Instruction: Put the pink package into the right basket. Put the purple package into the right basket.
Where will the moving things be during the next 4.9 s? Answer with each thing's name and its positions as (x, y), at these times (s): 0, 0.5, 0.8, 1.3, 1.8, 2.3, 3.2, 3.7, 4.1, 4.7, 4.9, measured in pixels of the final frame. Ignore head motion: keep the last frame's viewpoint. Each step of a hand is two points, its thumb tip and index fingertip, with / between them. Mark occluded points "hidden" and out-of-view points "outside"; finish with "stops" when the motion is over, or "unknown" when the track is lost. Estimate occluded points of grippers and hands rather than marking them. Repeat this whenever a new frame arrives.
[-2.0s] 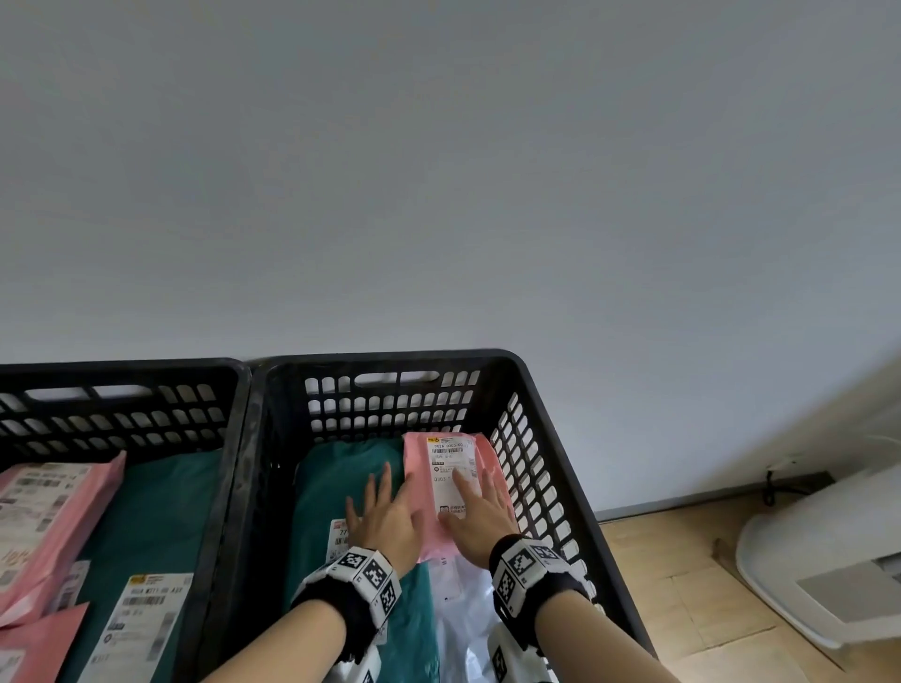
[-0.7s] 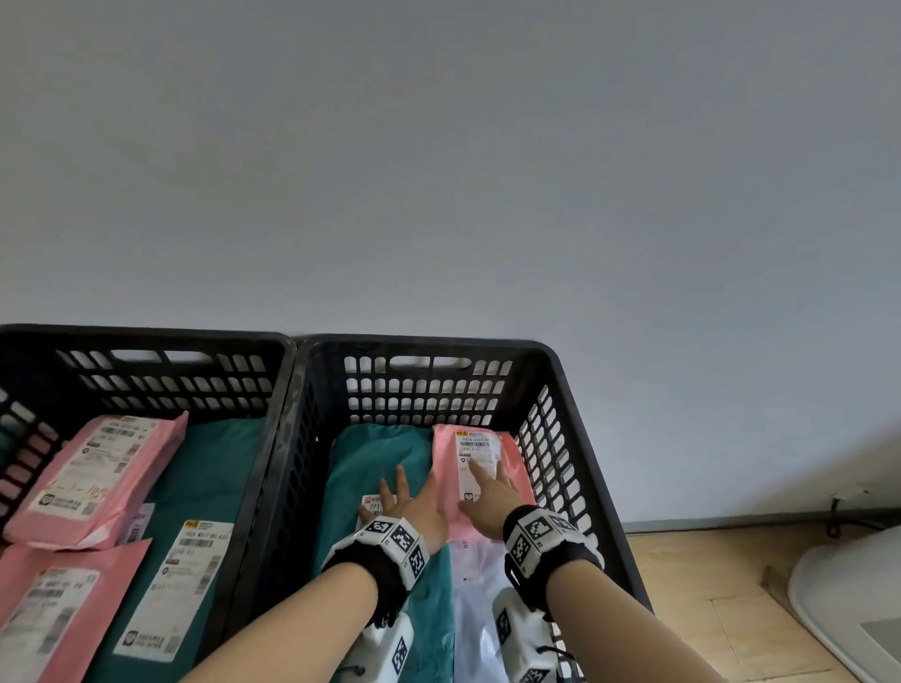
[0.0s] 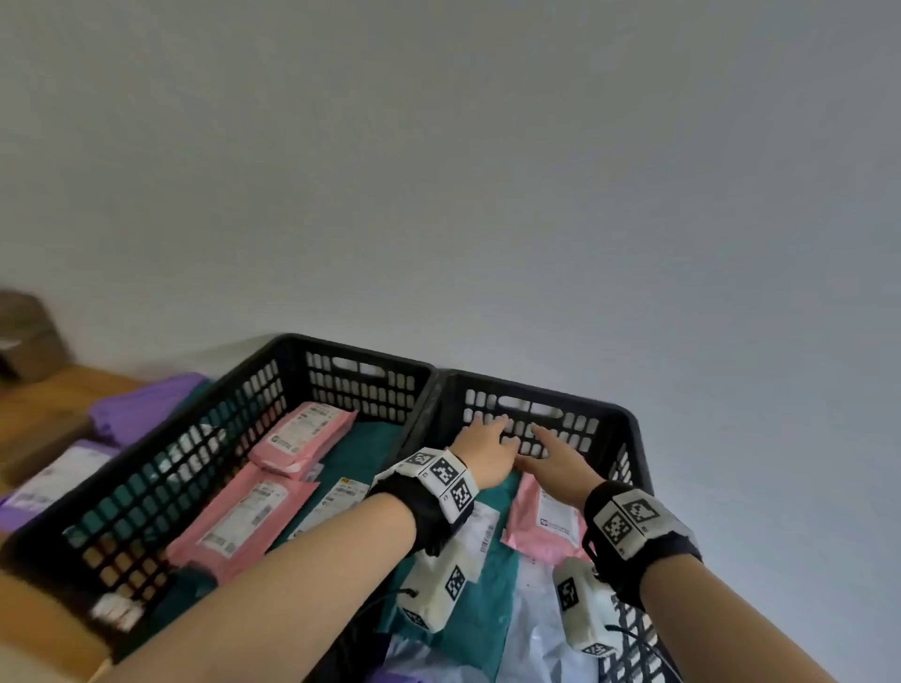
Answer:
small purple mailer package: (54, 483) (54, 483) (54, 483) (54, 483) (54, 483) (54, 483) (54, 483) (44, 480) (38, 429) (6, 359) outside
left hand: (514, 438)/(501, 415) (335, 418)/(325, 393) (163, 428)/(177, 403) outside outside outside outside/(29, 482) outside/(26, 465) (35, 391)/(69, 386) (18, 332)/(38, 332) (6, 319)/outside
right hand: (510, 455)/(531, 422) (358, 416)/(376, 374) (201, 422)/(235, 378) outside outside (6, 513)/(47, 501) (12, 502)/(91, 506) (7, 505)/(73, 508) (10, 469)/(72, 454) (17, 388)/(25, 338) (21, 373)/(15, 321)

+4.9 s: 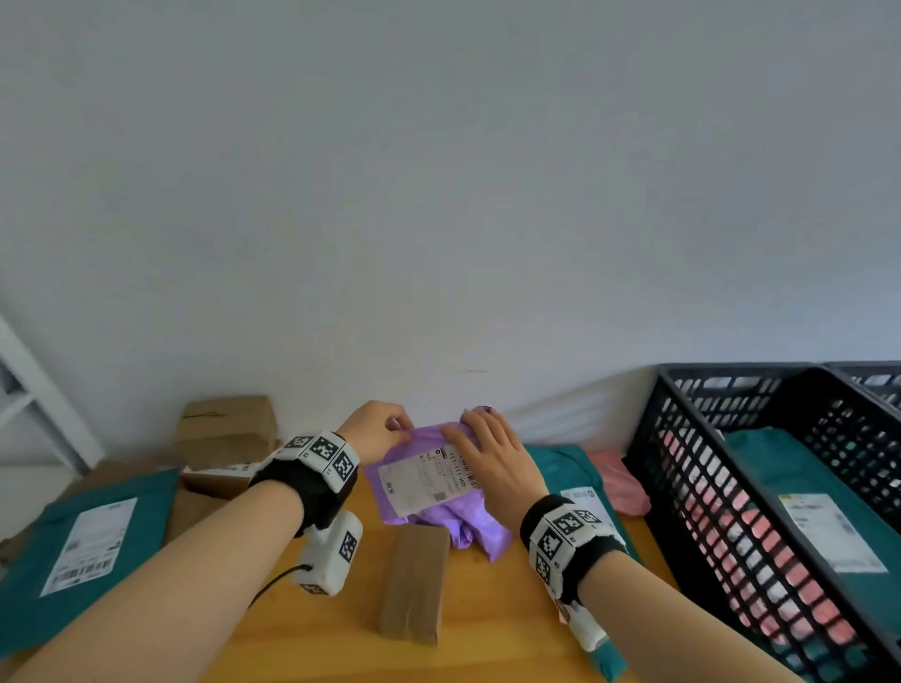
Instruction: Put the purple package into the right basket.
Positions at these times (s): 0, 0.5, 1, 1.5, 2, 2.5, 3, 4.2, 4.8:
small purple mailer package: (427, 475) (404, 405) (390, 341) (372, 293) (370, 306) (491, 384) (677, 524) outside outside
left hand: (410, 439)/(411, 438) (361, 393)/(362, 396) (339, 342)/(343, 344) (322, 305)/(324, 298) (320, 318)/(326, 312) (446, 386)/(452, 383) (622, 508)/(623, 499) outside outside
right hand: (488, 502)/(451, 438) (446, 407)/(473, 362) (407, 357)/(407, 343) (397, 310)/(403, 282) (397, 326)/(406, 293) (509, 423)/(535, 380) (709, 580)/(741, 539) outside outside

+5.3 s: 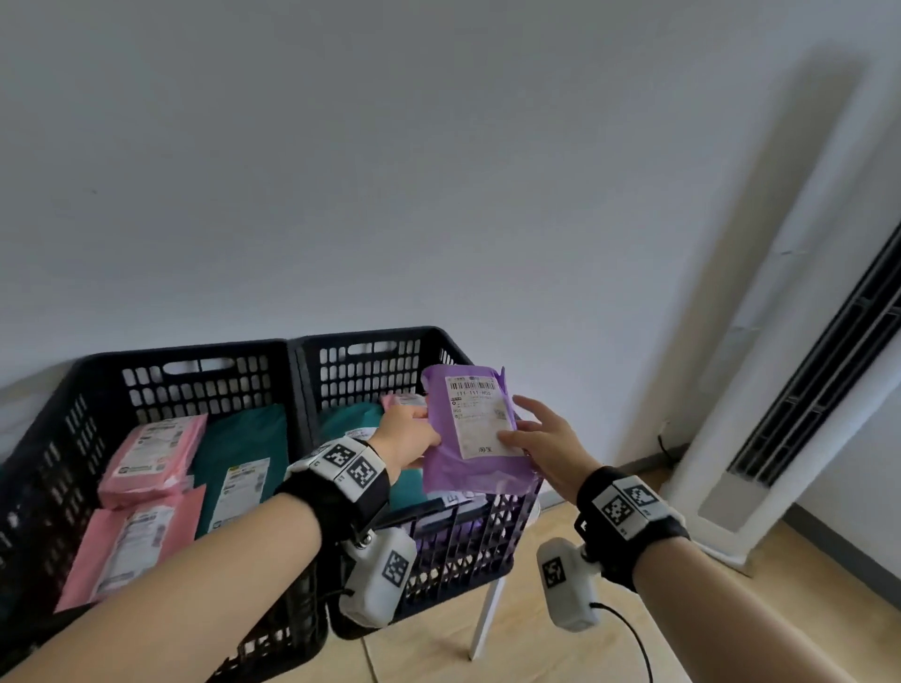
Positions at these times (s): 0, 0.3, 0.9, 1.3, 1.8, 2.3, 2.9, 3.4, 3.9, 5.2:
small purple mailer package: (474, 428) (470, 374) (419, 364) (417, 387) (416, 405) (426, 418) (433, 433) (445, 460) (441, 466) (435, 463)
left hand: (437, 443)/(434, 418) (436, 389)/(439, 384) (395, 371)/(392, 350) (392, 394)/(391, 375) (395, 417)/(400, 402) (409, 439)/(406, 403) (418, 432)/(399, 400) (421, 456)/(418, 426) (416, 460)/(412, 417) (422, 474)/(397, 436)
right hand: (501, 439)/(505, 403) (491, 380)/(487, 355) (430, 364)/(431, 352) (426, 387)/(433, 375) (424, 407)/(428, 392) (424, 408)/(427, 384) (428, 422)/(430, 392) (430, 444)/(435, 418) (442, 466)/(432, 419) (432, 466)/(402, 430)

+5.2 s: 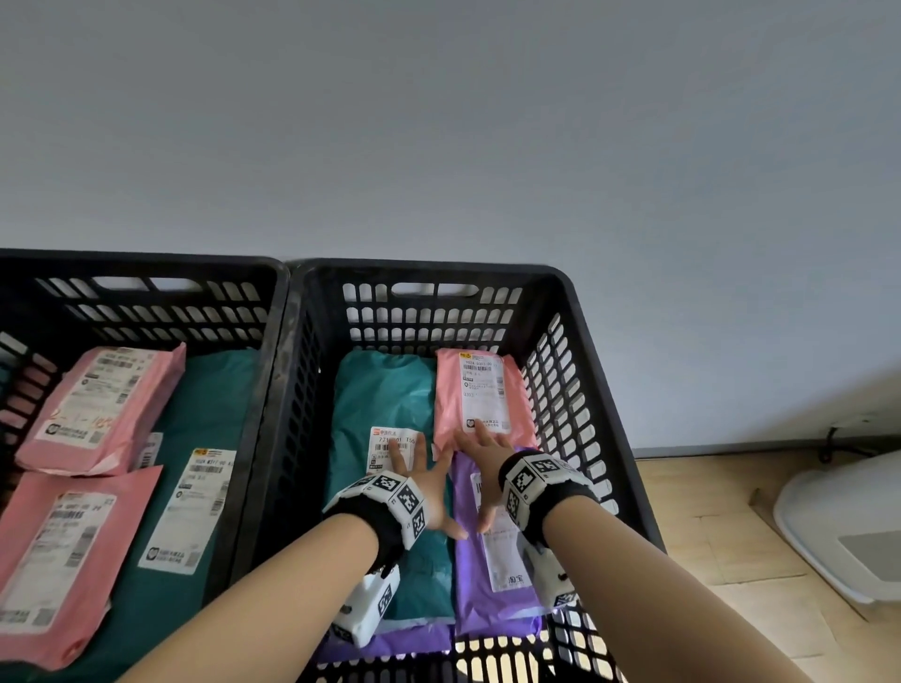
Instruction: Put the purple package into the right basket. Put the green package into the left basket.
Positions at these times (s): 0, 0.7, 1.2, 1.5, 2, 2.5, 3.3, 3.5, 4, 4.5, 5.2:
left hand: (464, 540)/(447, 442) (448, 453)/(428, 380) (340, 461)/(274, 354) outside unknown
right hand: (484, 528)/(456, 432) (454, 453)/(476, 370) (333, 443)/(372, 331) outside/(61, 396) outside outside outside outside outside outside outside

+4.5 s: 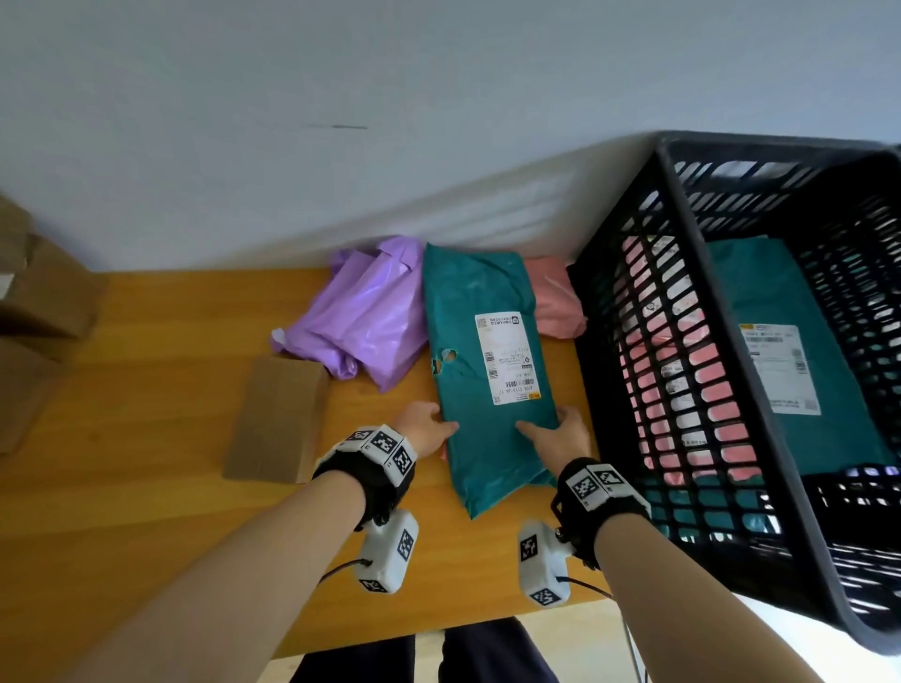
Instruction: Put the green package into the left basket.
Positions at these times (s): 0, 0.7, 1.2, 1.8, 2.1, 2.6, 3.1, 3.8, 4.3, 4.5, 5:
long green mailer package: (489, 373) (491, 388) (465, 410) (406, 450) (380, 392) (289, 332) (109, 225) outside (61, 50) (315, 207) (747, 478)
left hand: (456, 420)/(449, 418) (453, 419)/(440, 394) (399, 421)/(409, 389) (287, 425)/(214, 329) (176, 443)/outside (226, 436)/(141, 346) outside unknown
right hand: (517, 423)/(551, 411) (494, 415)/(535, 345) (509, 374)/(461, 323) (454, 418)/(439, 408) (447, 388)/(437, 355) (386, 355)/(387, 309) (218, 275)/(246, 170) unknown

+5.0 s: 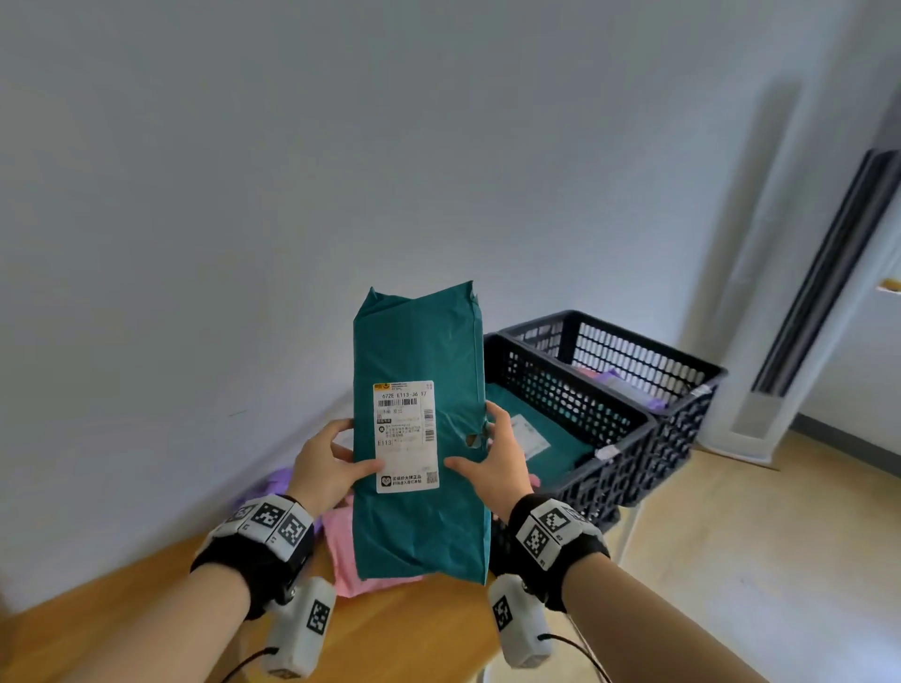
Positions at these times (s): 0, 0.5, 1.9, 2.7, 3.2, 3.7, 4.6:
long green mailer package: (421, 434) (558, 447) (551, 378) (523, 416) (523, 428) stops
left hand: (381, 465)/(363, 423) (523, 461)/(495, 416) (539, 387)/(528, 379) (521, 421)/(500, 421) (520, 436)/(497, 432) (506, 440)/(487, 431) (523, 448)/(487, 415)
right hand: (449, 461)/(481, 404) (585, 464)/(606, 410) (564, 378)/(561, 350) (520, 416)/(535, 390) (522, 428)/(537, 402) (512, 430)/(502, 397) (511, 442)/(491, 409)

